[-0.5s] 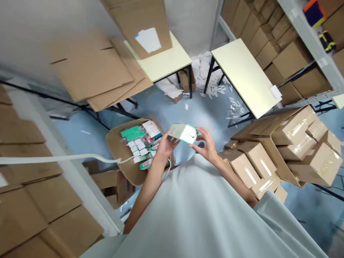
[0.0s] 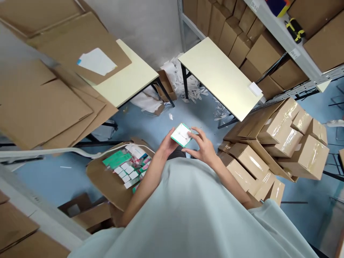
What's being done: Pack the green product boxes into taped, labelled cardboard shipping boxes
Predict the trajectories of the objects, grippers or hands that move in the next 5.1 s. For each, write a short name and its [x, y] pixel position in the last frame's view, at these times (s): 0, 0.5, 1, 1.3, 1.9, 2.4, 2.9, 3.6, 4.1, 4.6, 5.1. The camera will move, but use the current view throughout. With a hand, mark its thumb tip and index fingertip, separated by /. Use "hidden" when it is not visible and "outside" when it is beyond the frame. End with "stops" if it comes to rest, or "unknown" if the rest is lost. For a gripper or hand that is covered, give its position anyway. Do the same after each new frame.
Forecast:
green product box with pink bottle picture: [182, 135] [184, 92] [202, 56] [211, 45] [217, 34] [214, 25] [214, 21] [219, 17] [214, 11] [219, 22] [216, 23]
left hand: [176, 129]/[181, 127] [183, 81]/[183, 92] [190, 40]/[192, 58] [200, 18]/[201, 28] outside/[218, 2] outside outside [208, 15]/[212, 30] [211, 8]/[213, 18] [213, 29]/[211, 14] [210, 17]/[210, 28]
right hand: [183, 149]/[185, 133] [179, 86]/[184, 86] [208, 49]/[212, 58] [220, 50]/[216, 58] [221, 53]/[217, 52] [218, 47]/[212, 47] [217, 27]/[212, 38] [216, 6]/[217, 16] [220, 12]/[226, 23] [214, 13]/[228, 19] [216, 15]/[221, 25]

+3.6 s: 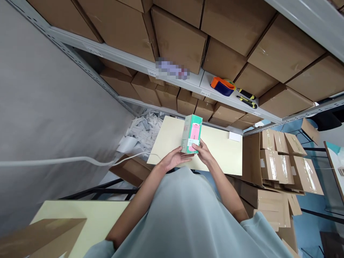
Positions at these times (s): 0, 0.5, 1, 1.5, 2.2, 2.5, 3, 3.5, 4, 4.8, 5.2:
green product box with pink bottle picture: [192, 134] [184, 134] [192, 133] [190, 138] [188, 138] [191, 141] [191, 143] [192, 139] [191, 142] [191, 143] [186, 138]
left hand: [183, 147]/[191, 147] [188, 150]/[186, 138] [193, 151]/[180, 133] [189, 153]/[188, 147] [188, 149]/[179, 144] [179, 147]/[178, 150] [188, 153]/[186, 150] [192, 151]/[185, 143] [190, 152]/[189, 145] [185, 155]/[186, 147] [189, 152]/[182, 145]
right hand: [193, 145]/[191, 137] [198, 143]/[199, 131] [188, 139]/[200, 128] [190, 141]/[194, 133] [189, 130]/[196, 119] [193, 133]/[197, 124] [197, 134]/[199, 126] [193, 133]/[202, 123] [192, 136]/[199, 124] [192, 139]/[197, 125] [188, 138]/[198, 124]

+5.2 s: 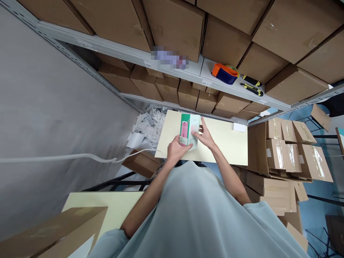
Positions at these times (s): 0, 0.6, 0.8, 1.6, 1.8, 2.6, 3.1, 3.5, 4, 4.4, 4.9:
green product box with pink bottle picture: [189, 131] [190, 135] [189, 138] [174, 136] [171, 126] stops
left hand: [193, 144]/[185, 138] [188, 148]/[181, 137] [182, 144]/[181, 142] [154, 140]/[159, 141] [152, 133]/[154, 132] [144, 134]/[145, 136] [115, 219]/[120, 214] outside outside unknown
right hand: [191, 131]/[201, 116] [189, 135]/[201, 118] [186, 138]/[201, 118] [169, 135]/[173, 122] [168, 120]/[174, 113] [169, 127]/[173, 124] [159, 175]/[158, 168] outside/[115, 235] outside outside outside

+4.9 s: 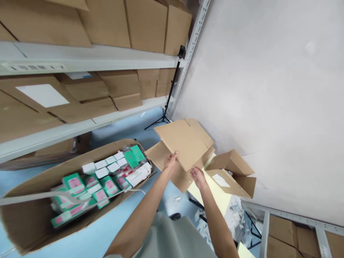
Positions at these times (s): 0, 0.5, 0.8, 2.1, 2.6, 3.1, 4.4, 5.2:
brown folding cardboard shipping box: [184, 142] [230, 135] [270, 207] outside outside outside outside outside
left hand: [179, 148]/[177, 153] [219, 156]/[212, 149] [272, 205]/[259, 194] outside outside outside outside outside
right hand: [193, 166]/[194, 167] [299, 207]/[292, 197] outside unknown

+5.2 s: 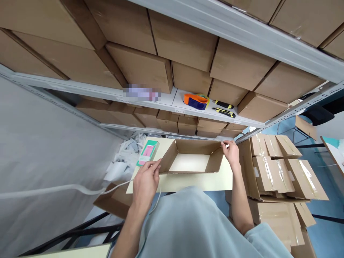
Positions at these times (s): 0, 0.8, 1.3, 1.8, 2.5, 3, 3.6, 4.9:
brown folding cardboard shipping box: [192, 157] [192, 156] [191, 157] [188, 162] [190, 162] [185, 162] [173, 162] [173, 162]
orange and blue tape dispenser: [196, 101] [196, 101] [196, 101] [196, 101] [196, 101] [196, 101] [196, 101] [188, 148]
left hand: [159, 166]/[164, 161] [171, 169]/[180, 168] [178, 165]/[175, 155] [178, 160]/[168, 145] [173, 159]/[173, 156] [171, 158]/[173, 156] [178, 122]/[181, 119] [162, 171]/[164, 169]
right hand: [222, 142]/[221, 144] [215, 139]/[217, 141] [214, 149]/[218, 143] [217, 151]/[215, 154] [211, 163]/[212, 161] [209, 160]/[209, 159] [197, 118]/[198, 107] [168, 168]/[177, 156]

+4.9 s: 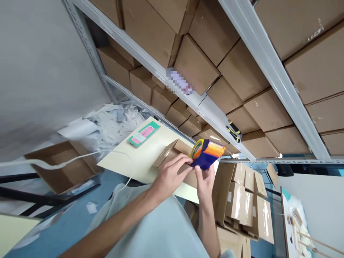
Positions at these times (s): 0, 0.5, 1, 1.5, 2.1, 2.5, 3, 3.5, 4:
orange and blue tape dispenser: [206, 153] [202, 169] [207, 175] [207, 181] [198, 198] [216, 177] [205, 168] [198, 166] [197, 165]
left hand: [191, 166]/[194, 165] [180, 174]/[185, 158] [191, 175]/[200, 177] [186, 178]/[196, 184] [165, 177]/[165, 182] [175, 154]/[171, 158] [171, 148]/[167, 153] [169, 145]/[164, 148] [172, 152]/[168, 153]
right hand: [197, 166]/[200, 157] [189, 179]/[190, 177] [207, 181]/[204, 183] [208, 183]/[207, 190] [197, 210]/[203, 206] [215, 186]/[219, 184] [205, 171]/[206, 173] [198, 168]/[202, 172] [196, 167]/[201, 173]

